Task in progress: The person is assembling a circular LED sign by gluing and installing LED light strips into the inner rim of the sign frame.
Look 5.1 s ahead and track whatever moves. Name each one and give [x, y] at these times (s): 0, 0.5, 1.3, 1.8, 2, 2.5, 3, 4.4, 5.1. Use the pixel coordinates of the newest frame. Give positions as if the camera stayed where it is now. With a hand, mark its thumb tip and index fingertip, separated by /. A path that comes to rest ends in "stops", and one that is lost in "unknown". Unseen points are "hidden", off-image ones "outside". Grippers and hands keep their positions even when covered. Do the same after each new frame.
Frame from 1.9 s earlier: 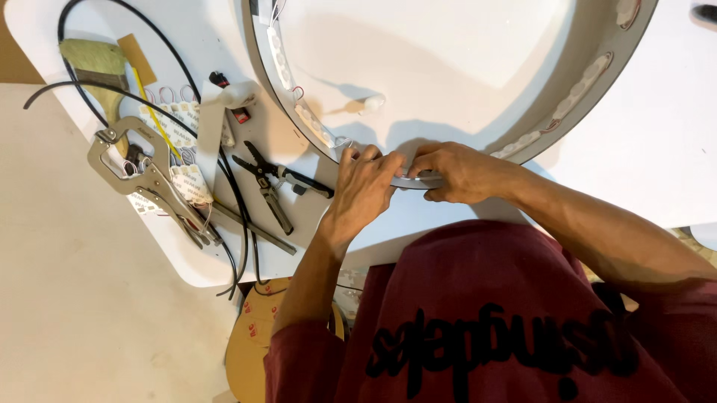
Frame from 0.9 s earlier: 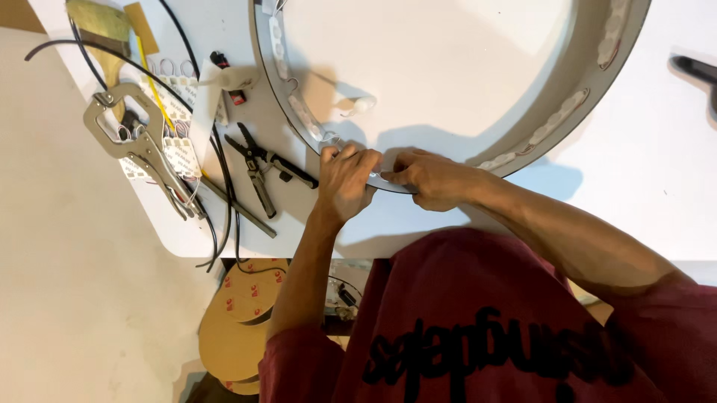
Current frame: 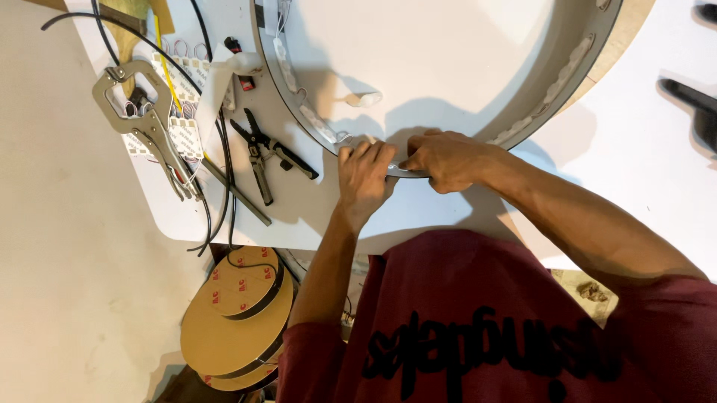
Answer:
round grey-rimmed sign frame: [435, 45] [444, 56] [463, 66] [475, 75] [475, 73] [472, 78] stops
wired string of white LED modules: [395, 166] [408, 167] [418, 176] [410, 176] [410, 178] [410, 184] [412, 184] [409, 180] [404, 180]
left hand: [394, 167]/[396, 154] [395, 155]/[404, 149] [398, 176]/[392, 160] [399, 192]/[401, 171] [398, 191]/[402, 177] [395, 191]/[403, 187] [392, 192]/[400, 190] [396, 194]/[407, 175] [393, 198]/[399, 178]
right hand: [430, 179]/[407, 173] [427, 175]/[427, 177] [462, 197]/[456, 175] [416, 180]/[418, 174] [414, 177]/[412, 176] [422, 185]/[411, 181] [419, 184]/[409, 181] [414, 180]/[413, 177] [411, 186]/[413, 176]

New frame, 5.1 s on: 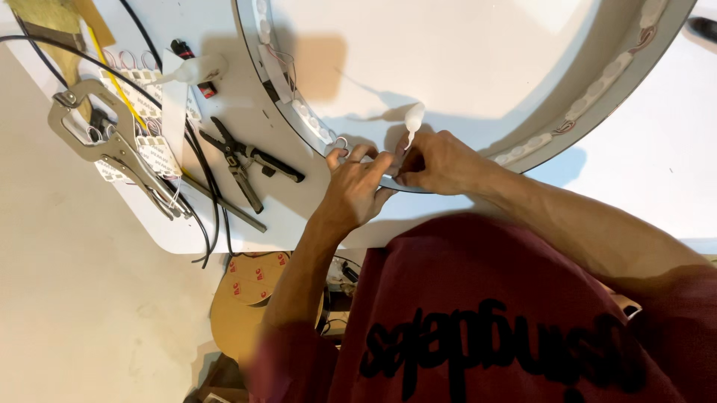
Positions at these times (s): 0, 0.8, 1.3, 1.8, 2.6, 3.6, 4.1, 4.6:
small white glue bottle: [413, 118] [413, 118] [413, 118] [413, 118] [416, 118] [488, 139] stops
wired string of white LED modules: [395, 175] [404, 174] [405, 174] [406, 176] [421, 173] stops
left hand: [387, 193]/[389, 173] [393, 188]/[397, 183] [393, 186]/[399, 185] [390, 187]/[395, 184] [385, 187]/[396, 182] [373, 181]/[404, 179] stops
right hand: [403, 182]/[404, 169] [412, 177]/[407, 167] [408, 178]/[405, 169] [410, 177]/[404, 178] [421, 138]/[416, 94] [486, 148]/[473, 133] [479, 147]/[464, 130] [481, 147]/[466, 135]

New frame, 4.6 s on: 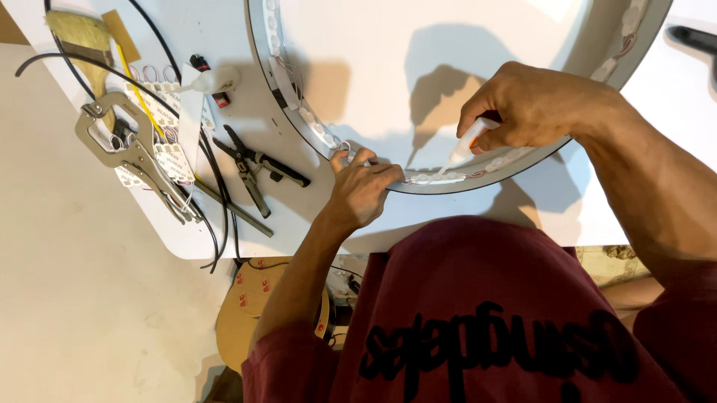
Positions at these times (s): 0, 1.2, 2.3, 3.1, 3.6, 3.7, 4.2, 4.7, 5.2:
round grey-rimmed sign frame: [456, 50] [456, 46] [455, 46] [458, 43] [455, 34] [455, 34] [431, 37] [430, 41] [426, 44]
small white glue bottle: [472, 139] [405, 123] stops
wired string of white LED modules: [425, 178] [416, 175] [409, 177] [406, 174] [420, 168] [426, 168] [462, 165] [433, 171] [432, 172]
left hand: [375, 185]/[401, 183] [387, 188]/[396, 179] [389, 184]/[397, 180] [394, 183]/[393, 180] [409, 169]/[412, 160] [414, 170]/[420, 163] [469, 182]/[457, 166] [401, 180]/[395, 163] [397, 179]/[391, 168]
right hand: [475, 150]/[461, 139] [419, 195]/[415, 172] [427, 193]/[412, 185] [416, 185]/[415, 186] [448, 178]/[442, 176] [457, 181]/[450, 175] [482, 164]/[488, 169] [484, 170]/[486, 166] [483, 163]/[486, 168]

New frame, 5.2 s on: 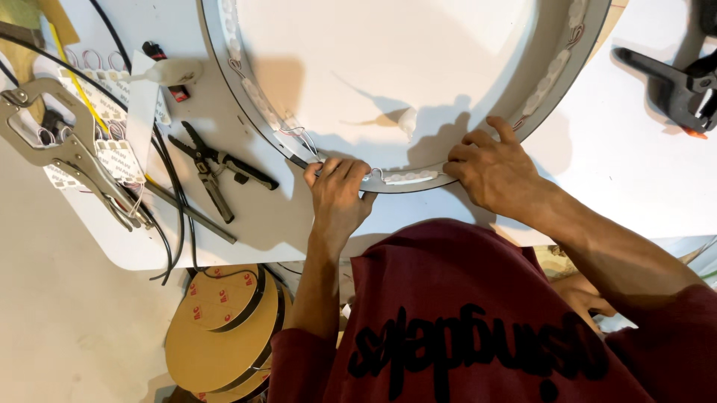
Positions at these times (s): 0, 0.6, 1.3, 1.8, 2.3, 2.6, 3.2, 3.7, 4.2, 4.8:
round grey-rimmed sign frame: [403, 50] [400, 53] [393, 76] [397, 78] [395, 76] stops
small white glue bottle: [408, 121] [408, 121] [408, 121] [408, 121] [408, 121] [367, 109] [440, 127] [423, 125] [419, 130] [416, 135]
wired string of white LED modules: [408, 177] [420, 179] [372, 194] [375, 193] [382, 190] [389, 190] [396, 190] stops
left hand: [372, 184]/[368, 173] [415, 192]/[410, 174] [359, 197]/[360, 195] [356, 200]/[363, 194] [355, 206]/[365, 195] [359, 208]/[366, 193] [366, 207]/[367, 198] stops
right hand: [456, 169]/[458, 174] [442, 187]/[443, 180] [373, 189]/[372, 194] [367, 192]/[368, 194] [379, 175]/[384, 174] [357, 152]/[350, 141] [444, 163]/[436, 156] [427, 162]/[417, 155] [425, 163]/[414, 160] [421, 163]/[409, 158]

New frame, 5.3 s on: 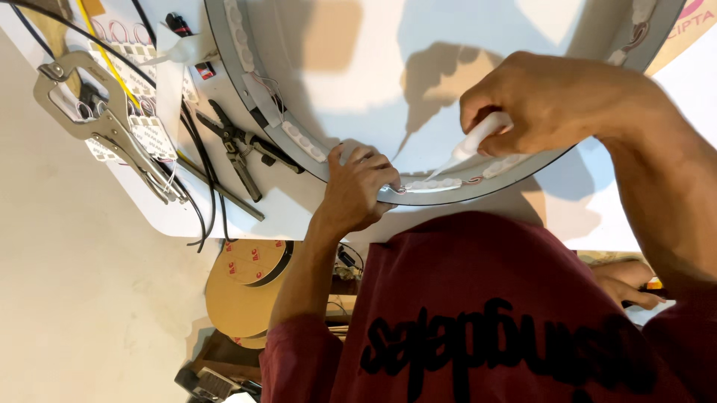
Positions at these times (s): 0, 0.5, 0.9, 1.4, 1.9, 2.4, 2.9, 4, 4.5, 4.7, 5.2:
round grey-rimmed sign frame: [441, 50] [441, 49] [442, 48] [443, 53] [444, 52] [444, 49] [478, 37] [504, 49] [499, 51] stops
small white glue bottle: [479, 135] [404, 119] [396, 121] [490, 133] stops
wired string of white LED modules: [428, 185] [428, 184] [426, 182] [413, 187] [413, 187] [410, 184] [411, 174] [422, 186] stops
left hand: [393, 198]/[394, 192] [389, 195]/[394, 189] [391, 198]/[395, 187] [394, 196]/[394, 188] [394, 199]/[392, 187] [393, 193]/[396, 171] [350, 166]/[362, 157] [410, 190]/[417, 187] stops
right hand: [484, 147]/[474, 140] [394, 131]/[389, 117] [407, 133]/[406, 106] [416, 197]/[407, 195] [421, 198]/[410, 197] [431, 224]/[411, 187] [516, 185]/[479, 175] [441, 198]/[430, 202] [433, 192]/[430, 180] [433, 190]/[426, 177] [434, 189]/[422, 180]

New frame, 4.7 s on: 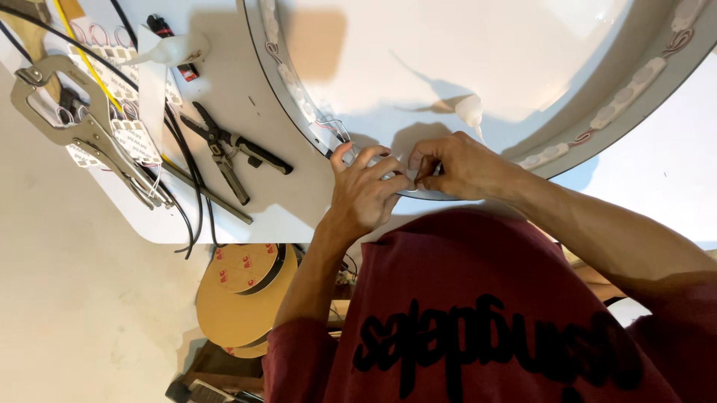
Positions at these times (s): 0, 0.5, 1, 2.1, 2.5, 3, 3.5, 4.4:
round grey-rimmed sign frame: [479, 50] [480, 51] [480, 48] [462, 57] [459, 56] [459, 52] stops
wired string of white LED modules: [409, 180] [409, 180] [403, 171] [367, 180] [369, 180] [370, 176] [366, 173] [367, 170]
left hand: [402, 187]/[402, 191] [404, 188]/[403, 188] [404, 189]/[409, 188] [354, 194]/[360, 186] [356, 194]/[363, 177] [352, 195]/[365, 177] [353, 194]/[361, 177] [355, 193]/[364, 171]
right hand: [421, 187]/[414, 174] [422, 186]/[410, 177] [419, 176]/[418, 170] [381, 191]/[378, 185] [378, 186]/[377, 170] [382, 180]/[379, 169] [373, 190]/[372, 169] [366, 185]/[373, 171]

